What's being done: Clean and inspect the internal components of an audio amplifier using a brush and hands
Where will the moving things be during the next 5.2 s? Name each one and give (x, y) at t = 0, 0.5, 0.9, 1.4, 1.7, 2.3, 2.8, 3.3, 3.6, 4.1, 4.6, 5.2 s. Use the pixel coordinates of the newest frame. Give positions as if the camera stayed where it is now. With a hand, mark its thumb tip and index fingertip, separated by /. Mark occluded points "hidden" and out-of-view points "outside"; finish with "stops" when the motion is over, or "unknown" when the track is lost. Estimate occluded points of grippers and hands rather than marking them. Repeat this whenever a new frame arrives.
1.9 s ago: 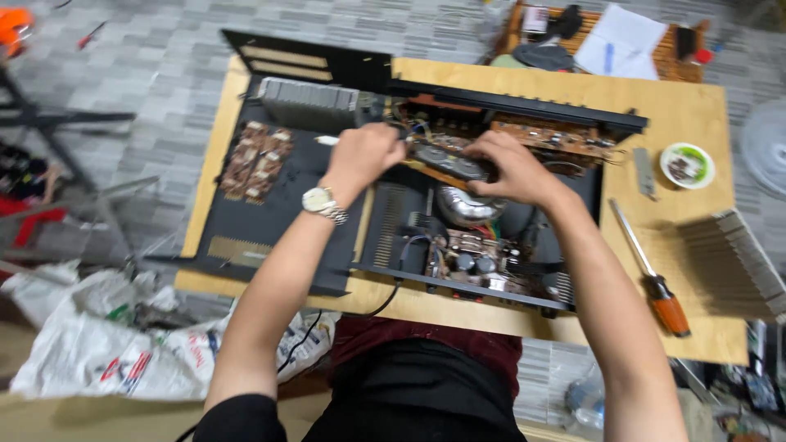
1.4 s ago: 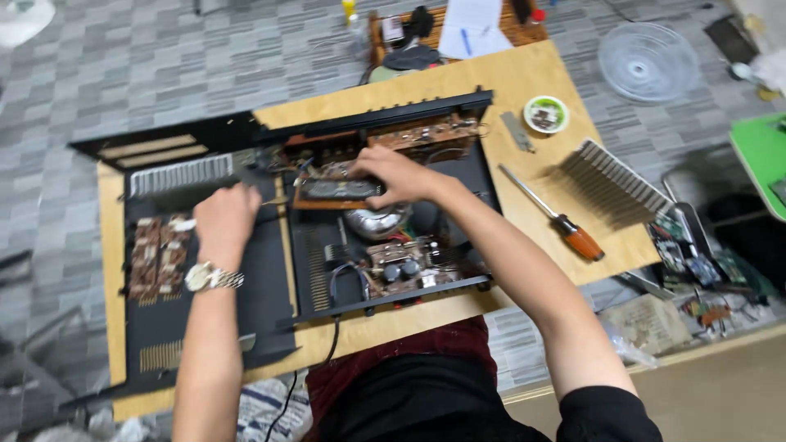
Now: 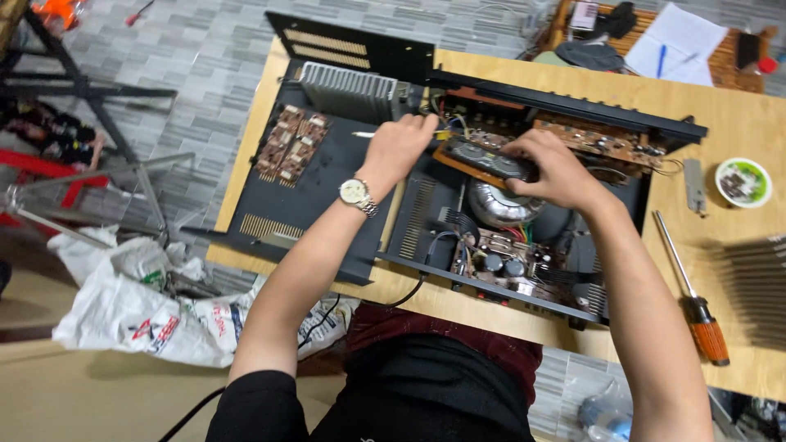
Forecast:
white-handled toothbrush with yellow bristles: (402, 135) (403, 141) (383, 141) (393, 136) (389, 139) (392, 133) (397, 130) (394, 134) (395, 135) (400, 142) stops
left hand: (427, 130)/(426, 129) (426, 137)/(425, 137) (419, 150)/(409, 139) (422, 143)/(410, 138) (415, 149)/(405, 145) (421, 141)/(409, 135) (425, 135)/(411, 129) (423, 136)/(413, 133) (424, 137)/(413, 133) (432, 145)/(419, 143) (418, 143)/(411, 139) (426, 144)/(414, 142)

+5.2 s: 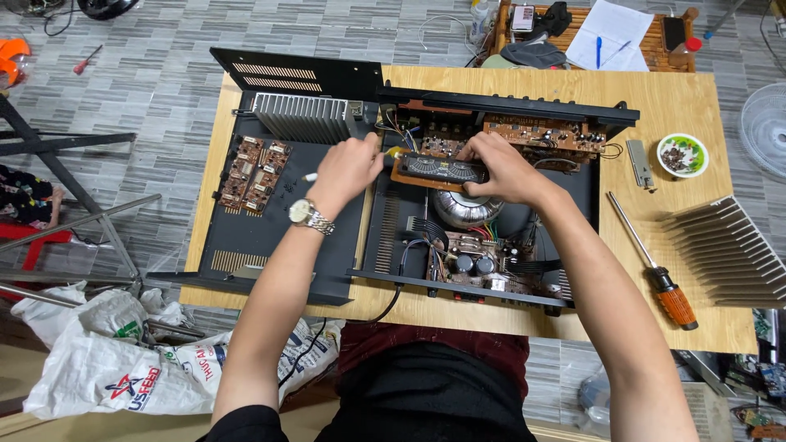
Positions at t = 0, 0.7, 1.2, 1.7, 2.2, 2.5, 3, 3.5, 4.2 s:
white-handled toothbrush with yellow bristles: (352, 163) (339, 157) (355, 167) (395, 152) (432, 171) (420, 172) (440, 167) (488, 139) (520, 135)
left hand: (383, 158)/(371, 157) (367, 151)/(352, 154) (374, 168)/(363, 166) (413, 157)/(417, 158) (447, 172)/(447, 172) (449, 174)/(441, 174) (426, 188)/(423, 145) (426, 185)/(426, 150) (424, 179)/(419, 147)
right hand: (466, 189)/(465, 161) (466, 190)/(466, 160) (467, 190)/(466, 164) (464, 194)/(465, 165) (459, 192)/(461, 163) (460, 166)/(459, 158) (469, 162)/(470, 163) (535, 98)/(540, 87) (551, 92)/(556, 92)

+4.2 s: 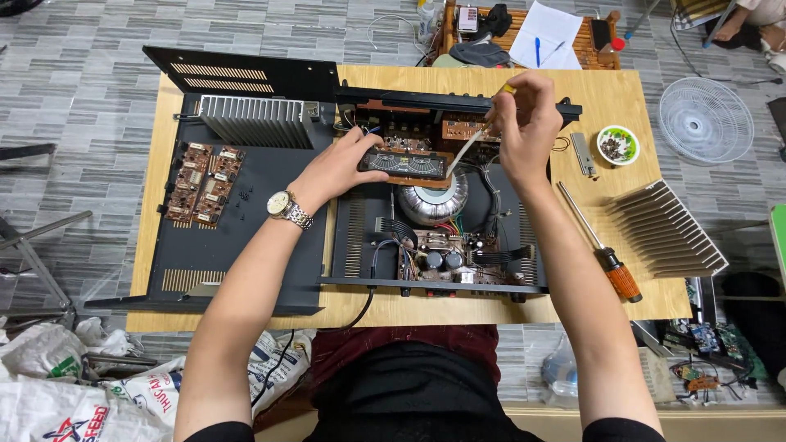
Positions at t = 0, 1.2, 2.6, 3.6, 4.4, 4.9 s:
white-handled toothbrush with yellow bristles: (479, 130) (449, 139) (455, 179) (407, 141) (428, 139) (426, 142)
left hand: (387, 178)/(380, 146) (372, 174)/(370, 141) (379, 153)/(364, 151) (386, 159)/(369, 148) stops
right hand: (505, 88)/(509, 88) (443, 138)/(463, 90) (457, 187)/(463, 185) (421, 131)/(437, 137) (445, 134)/(457, 134) (443, 133)/(455, 138)

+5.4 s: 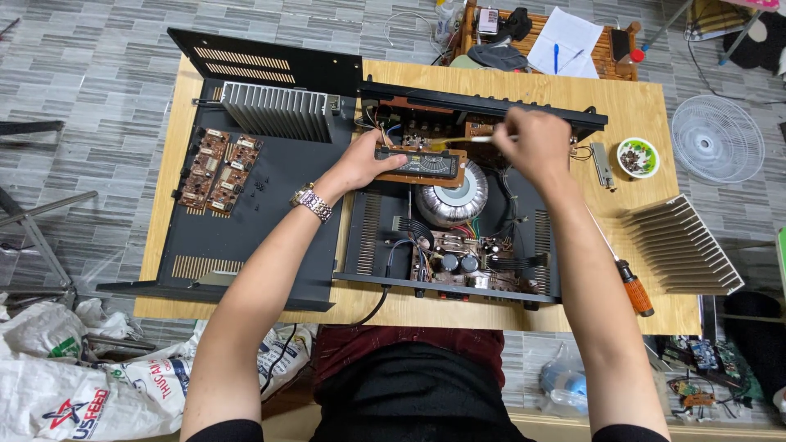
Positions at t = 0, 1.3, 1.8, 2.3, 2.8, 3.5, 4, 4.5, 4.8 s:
white-handled toothbrush with yellow bristles: (479, 140) (460, 145) (459, 139) (481, 133) (447, 145) (462, 141) (460, 144) (482, 143) (504, 144)
right hand: (500, 127)/(512, 133) (486, 134)/(498, 141) (476, 132)/(489, 139) (502, 124)/(514, 137) (466, 139)/(473, 144) (481, 135)/(492, 137) (481, 134)/(494, 141) (502, 128)/(517, 141) (526, 128)/(539, 139)

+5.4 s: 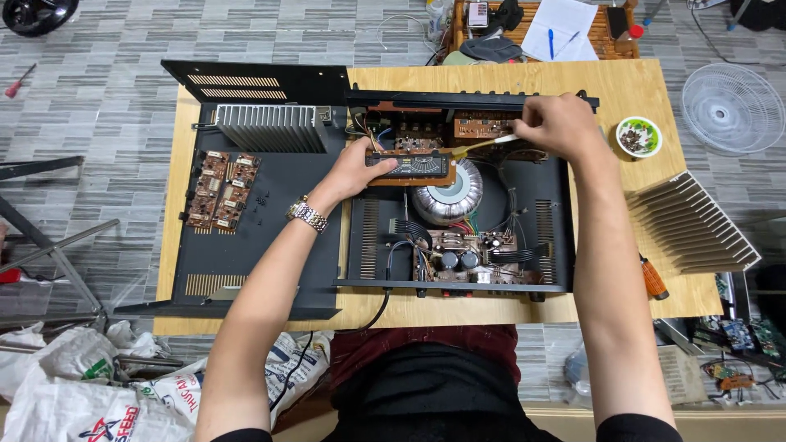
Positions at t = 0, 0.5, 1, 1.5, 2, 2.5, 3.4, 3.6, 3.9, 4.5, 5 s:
white-handled toothbrush with yellow bristles: (501, 140) (471, 185) (464, 178) (456, 203) (454, 191) (454, 191) (463, 209) (440, 200) (431, 196) (448, 188) (429, 198)
right hand: (517, 126)/(532, 130) (491, 231)/(484, 211) (485, 215)/(469, 187) (471, 250)/(460, 214) (463, 233)/(457, 194) (460, 234)/(458, 198) (485, 245)/(473, 214) (460, 232)/(447, 205) (449, 236)/(437, 205) (465, 222)/(455, 198) (453, 234)/(437, 205)

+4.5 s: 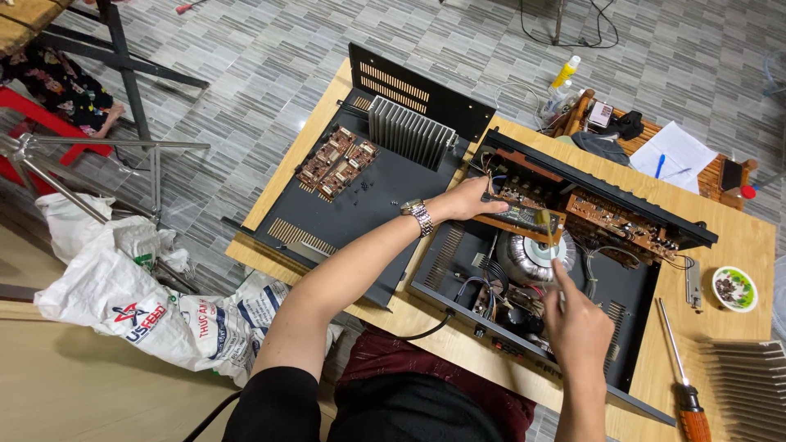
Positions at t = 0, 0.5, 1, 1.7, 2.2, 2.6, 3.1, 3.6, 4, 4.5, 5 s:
white-handled toothbrush with yellow bristles: (553, 252) (531, 252) (561, 250) (562, 249) (537, 254) (549, 248) (561, 246) (561, 244) (550, 243) (524, 250) (555, 245)
right hand: (555, 289)/(555, 263) (539, 294)/(536, 262) (560, 285)/(563, 259) (564, 287)/(566, 258) (543, 293)/(540, 260) (555, 286)/(560, 260) (565, 286)/(569, 260) (564, 283)/(573, 254) (555, 285)/(555, 253) (539, 290)/(535, 260) (559, 286)/(561, 257)

